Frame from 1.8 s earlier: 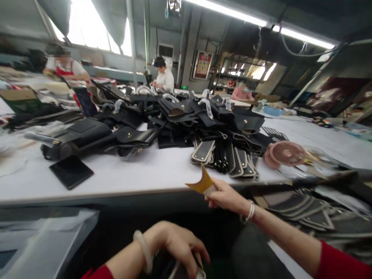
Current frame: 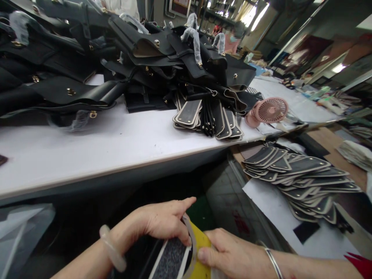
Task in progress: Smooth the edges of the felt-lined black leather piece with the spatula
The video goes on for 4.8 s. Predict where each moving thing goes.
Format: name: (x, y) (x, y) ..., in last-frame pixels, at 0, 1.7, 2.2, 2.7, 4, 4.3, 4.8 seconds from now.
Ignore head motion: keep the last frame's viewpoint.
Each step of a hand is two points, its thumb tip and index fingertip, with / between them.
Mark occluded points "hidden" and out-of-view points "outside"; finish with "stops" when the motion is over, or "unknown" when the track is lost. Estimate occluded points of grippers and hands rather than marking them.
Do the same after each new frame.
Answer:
yellow notched spatula: (199, 256) (185, 208) (167, 205) (153, 202) (179, 207) (179, 209) (181, 215)
felt-lined black leather piece: (170, 261) outside (177, 273) outside (177, 271) (176, 271) outside
left hand: (191, 247)/(194, 197) (173, 235)/(182, 223) (172, 231)/(182, 225) (171, 233)/(179, 225) (168, 234)/(167, 210) (168, 233)/(168, 212) (168, 234)/(172, 219)
right hand: (198, 256)/(202, 272) (187, 217)/(175, 227) unknown

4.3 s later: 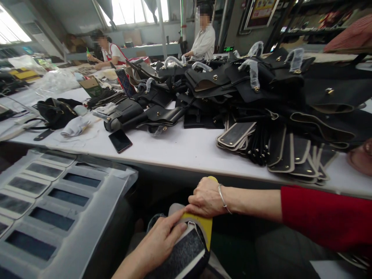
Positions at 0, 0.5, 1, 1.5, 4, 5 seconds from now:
yellow notched spatula: (204, 221) (204, 228) (204, 247) (217, 218) (124, 257) outside
felt-lined black leather piece: (185, 253) (182, 259) (172, 277) (170, 267) hidden hidden
left hand: (186, 223)/(192, 212) (186, 223)/(193, 218) (186, 226)/(194, 236) (188, 231)/(195, 230) unknown
right hand: (185, 210)/(197, 205) (186, 212)/(199, 211) (187, 225)/(200, 226) (213, 205)/(209, 231) (91, 261)/(120, 245) outside

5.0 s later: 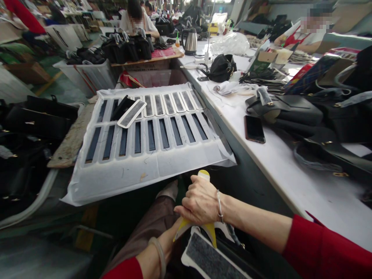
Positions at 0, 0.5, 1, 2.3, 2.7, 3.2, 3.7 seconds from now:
yellow notched spatula: (203, 225) (202, 227) (199, 226) (210, 249) (214, 217) (204, 203) (200, 212)
felt-lined black leather piece: hidden hidden (217, 267) outside (226, 272) (223, 267) (224, 270)
right hand: (176, 211)/(193, 210) (173, 215)/(190, 213) (172, 213)/(189, 213) (192, 213)/(206, 231) (204, 190)/(209, 216) (193, 217)/(188, 200) (190, 227)/(184, 213)

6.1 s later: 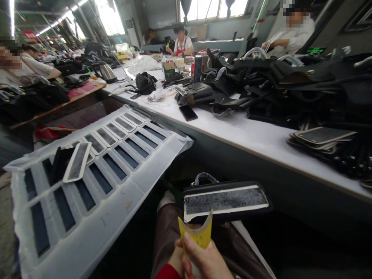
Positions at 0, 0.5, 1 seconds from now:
yellow notched spatula: (198, 238) (197, 230) (196, 231)
right hand: (187, 231)/(176, 246) (188, 221)/(176, 235) (187, 221)/(175, 239)

